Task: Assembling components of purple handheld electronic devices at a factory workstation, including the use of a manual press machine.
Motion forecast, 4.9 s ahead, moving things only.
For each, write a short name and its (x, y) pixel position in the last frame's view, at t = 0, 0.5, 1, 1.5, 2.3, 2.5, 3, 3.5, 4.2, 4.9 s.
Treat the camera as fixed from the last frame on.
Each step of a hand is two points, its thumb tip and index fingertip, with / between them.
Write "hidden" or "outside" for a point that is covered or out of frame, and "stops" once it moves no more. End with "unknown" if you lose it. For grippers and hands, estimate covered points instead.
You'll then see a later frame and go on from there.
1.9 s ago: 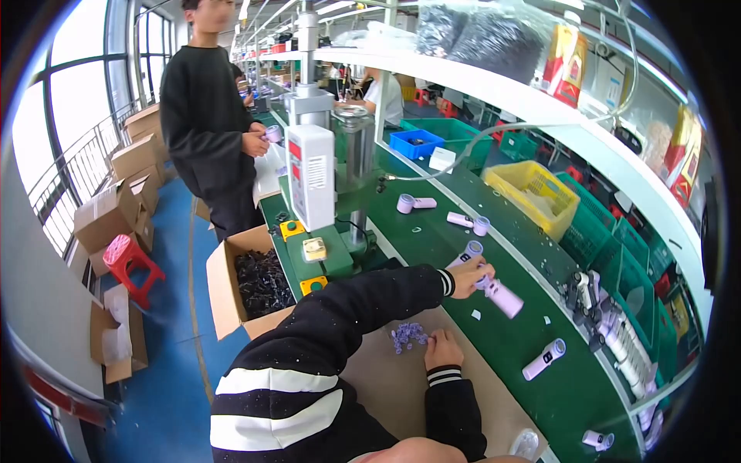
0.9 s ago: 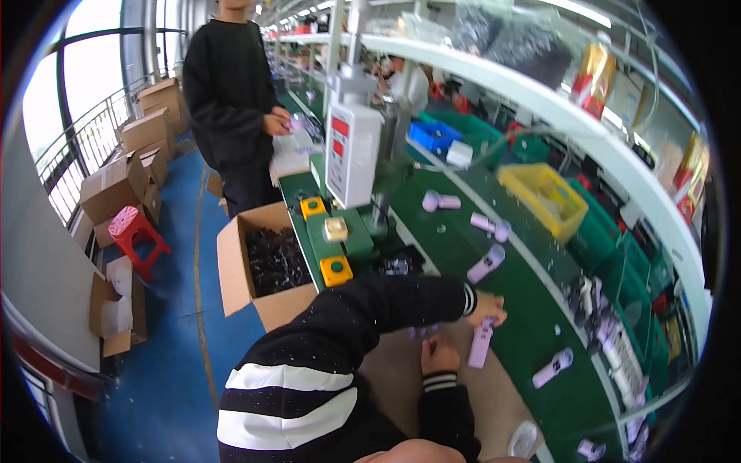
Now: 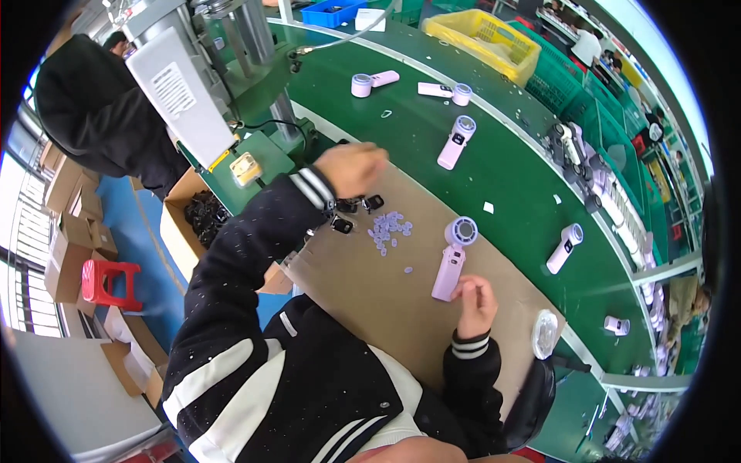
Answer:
purple handheld fan: (453, 259) (453, 259) (453, 259) (457, 250) (464, 256) (459, 264) (459, 258) (454, 261) (474, 252) (473, 244)
small black display cover: hidden hidden hidden (437, 224) (462, 229) (469, 247) (463, 254) (455, 258) (472, 256) (466, 253)
left hand: (372, 178)/(380, 167) (329, 179)/(334, 164) (334, 171)/(345, 166) (429, 231)/(441, 225) (453, 233)/(459, 229) (463, 240)/(465, 239) (457, 250)/(456, 246) (451, 250)/(445, 243) (457, 260)/(469, 236) (454, 260)/(466, 231)
right hand: (462, 287)/(461, 281) (473, 267)/(473, 264) (481, 277)/(483, 269) (455, 253)/(458, 251) (472, 255)/(477, 251) (477, 253)/(481, 250) (468, 263)/(469, 265) (462, 266)/(466, 267) (470, 267)/(478, 249) (466, 267)/(474, 245)

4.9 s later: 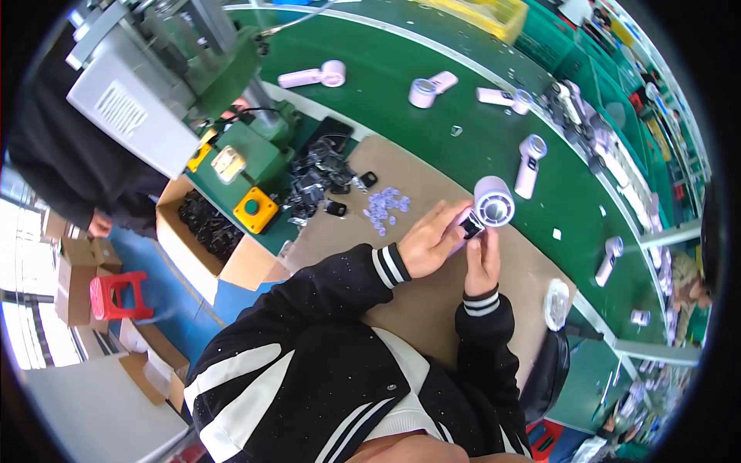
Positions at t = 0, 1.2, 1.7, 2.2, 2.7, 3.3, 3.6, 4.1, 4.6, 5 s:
purple handheld fan: (477, 218) (217, 160) (217, 160) (217, 160) (226, 155) (261, 166) (429, 150) (508, 129) stops
purple handheld fan: (432, 88) (432, 88) (432, 88) (432, 88) (432, 88) (432, 88) (432, 88) (518, 134) (503, 181) (410, 221)
small black display cover: (470, 227) hidden hidden hidden (223, 153) hidden hidden hidden (513, 135) (513, 135)
left hand: (458, 235)/(468, 204) (104, 60)/(108, 45) (107, 25)/(122, 8) (118, 12)/outside (221, 189)/(216, 166) (230, 189)/(233, 164) (362, 153)/(372, 133) (504, 134)/(500, 118) (456, 164)/(479, 151) (386, 183)/(414, 187)
right hand: (471, 241)/(478, 217) (459, 243)/(456, 229) (456, 240)/(453, 227) (455, 240)/(452, 228) (441, 257)/(435, 250) (436, 254)/(432, 247) (437, 256)/(433, 250) (433, 255)/(429, 248) (436, 256)/(433, 243) (416, 214)/(416, 206)

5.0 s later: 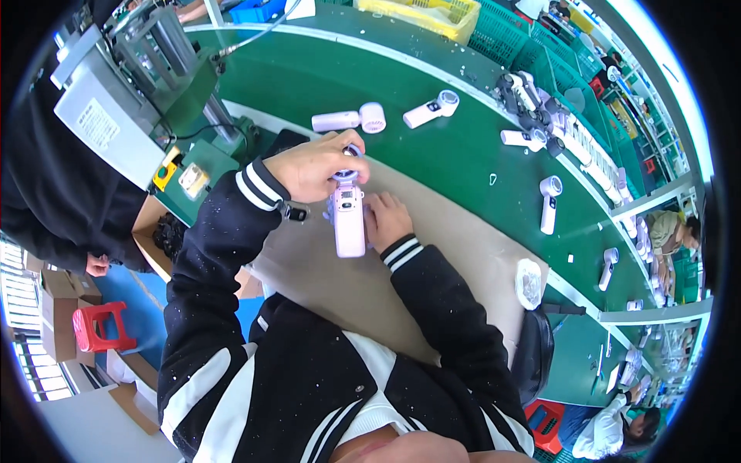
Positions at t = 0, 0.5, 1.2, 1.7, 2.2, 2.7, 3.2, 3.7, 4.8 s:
purple handheld fan: (348, 206) (344, 293) (397, 264) (397, 264) (395, 263) (395, 263) (395, 261) (399, 259) (358, 197)
small black display cover: hidden hidden hidden (327, 180) (372, 233) (380, 243) (398, 261) (403, 251) (352, 203)
left hand: (330, 181)/(355, 181) (325, 273)/(348, 273) (329, 186)/(340, 165) (317, 191)/(329, 183) (373, 246)/(378, 233) (378, 252)/(382, 239) (385, 264)/(388, 257) (392, 254)/(391, 241) (337, 210)/(345, 186)
right hand: (368, 213)/(367, 205) (367, 205)/(368, 203) (439, 213)/(436, 211) (445, 237)/(443, 230) (400, 270)/(398, 264) (397, 270)/(399, 263) (403, 270)/(410, 268) (407, 265)/(408, 253) (355, 216)/(361, 188)

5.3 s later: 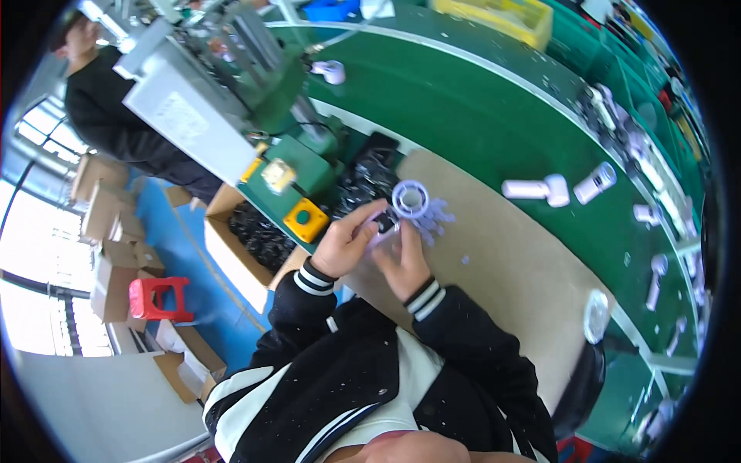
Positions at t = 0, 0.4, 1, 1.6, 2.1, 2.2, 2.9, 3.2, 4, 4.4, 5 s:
purple handheld fan: (391, 218) (271, 169) (272, 169) (272, 169) (272, 169) (272, 169) (319, 164) (454, 125) (584, 179) stops
purple handheld fan: (329, 72) (329, 72) (329, 72) (329, 72) (329, 72) (329, 72) (329, 72) (329, 72) (372, 78) (456, 101) (496, 293)
small black display cover: (384, 222) (266, 168) stops
tiny purple oval button: (465, 259) (465, 259) (465, 259) (465, 259) (465, 259) (465, 259) hidden hidden hidden (487, 254) hidden
left hand: (368, 229)/(377, 204) (256, 174)/(257, 163) (227, 138)/(227, 132) (171, 88)/(172, 81) (183, 125)/(182, 116) (234, 169)/(232, 152) (319, 183)/(316, 154) (431, 139)/(432, 114) (393, 90)/(375, 82) (419, 128)/(426, 110) (488, 258)/(493, 265)
right hand: (375, 252)/(391, 221) (372, 281)/(364, 266) (377, 278)/(368, 267) (380, 281)/(370, 269) (405, 301)/(391, 294) (408, 303)/(395, 296) (464, 247)/(465, 236) (451, 252)/(457, 245) (469, 253)/(467, 252) (486, 247)/(477, 245) (520, 256)/(522, 252)

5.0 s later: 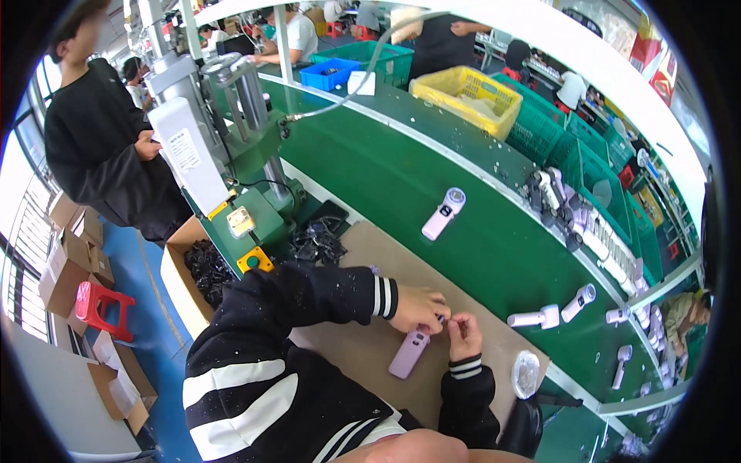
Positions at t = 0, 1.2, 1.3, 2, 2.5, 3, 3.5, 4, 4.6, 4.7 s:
purple handheld fan: (415, 345) (407, 331) (408, 331) (407, 333) (404, 325) (407, 332) (396, 334) (386, 331) (397, 320) (395, 319)
small black display cover: hidden hidden hidden hidden hidden hidden hidden (305, 238) (377, 300) (383, 305)
left hand: (417, 324)/(421, 329) (350, 280)/(361, 275) (349, 278)/(360, 274) (356, 283)/(366, 279) (341, 241)/(349, 229) (319, 240)/(326, 226) (306, 232)/(316, 223) (310, 245)/(319, 228) (374, 298)/(377, 286) (379, 303)/(382, 294)
right hand: (451, 325)/(452, 320) (401, 351)/(402, 345) (400, 350)/(401, 345) (397, 344)/(398, 340) (397, 343)/(398, 338) (395, 335)/(396, 331) (397, 327)/(396, 324) (400, 327)/(399, 324) (396, 328)/(408, 314) (395, 328)/(407, 316)

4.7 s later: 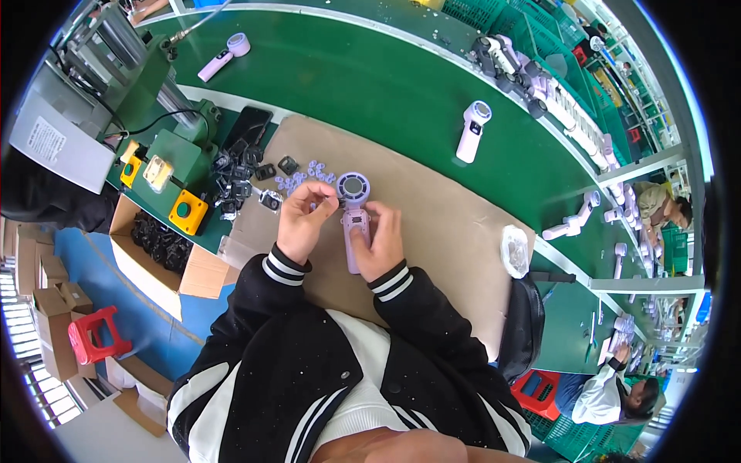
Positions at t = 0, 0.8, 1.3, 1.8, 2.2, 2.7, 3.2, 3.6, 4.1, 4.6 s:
purple handheld fan: (355, 222) (358, 225) (373, 206) (375, 204) (316, 184) (149, 160) (146, 173) stops
small black display cover: (338, 204) (362, 220) (376, 212) (375, 214) (311, 194) hidden hidden hidden (142, 172) (142, 172)
left hand: (332, 203)/(333, 191) (351, 228)/(343, 214) (368, 228)/(369, 196) (368, 228)/(373, 195) (315, 201)/(313, 163) (149, 160)/(146, 154) (148, 162)/(145, 159) (161, 150)/(157, 138) unknown
right hand: (360, 226)/(369, 209) (369, 233)/(372, 217) (382, 224)/(383, 198) (384, 226)/(387, 197) (377, 222)/(376, 195) (369, 231)/(364, 216) (369, 233)/(362, 218) (369, 230)/(363, 217) stops

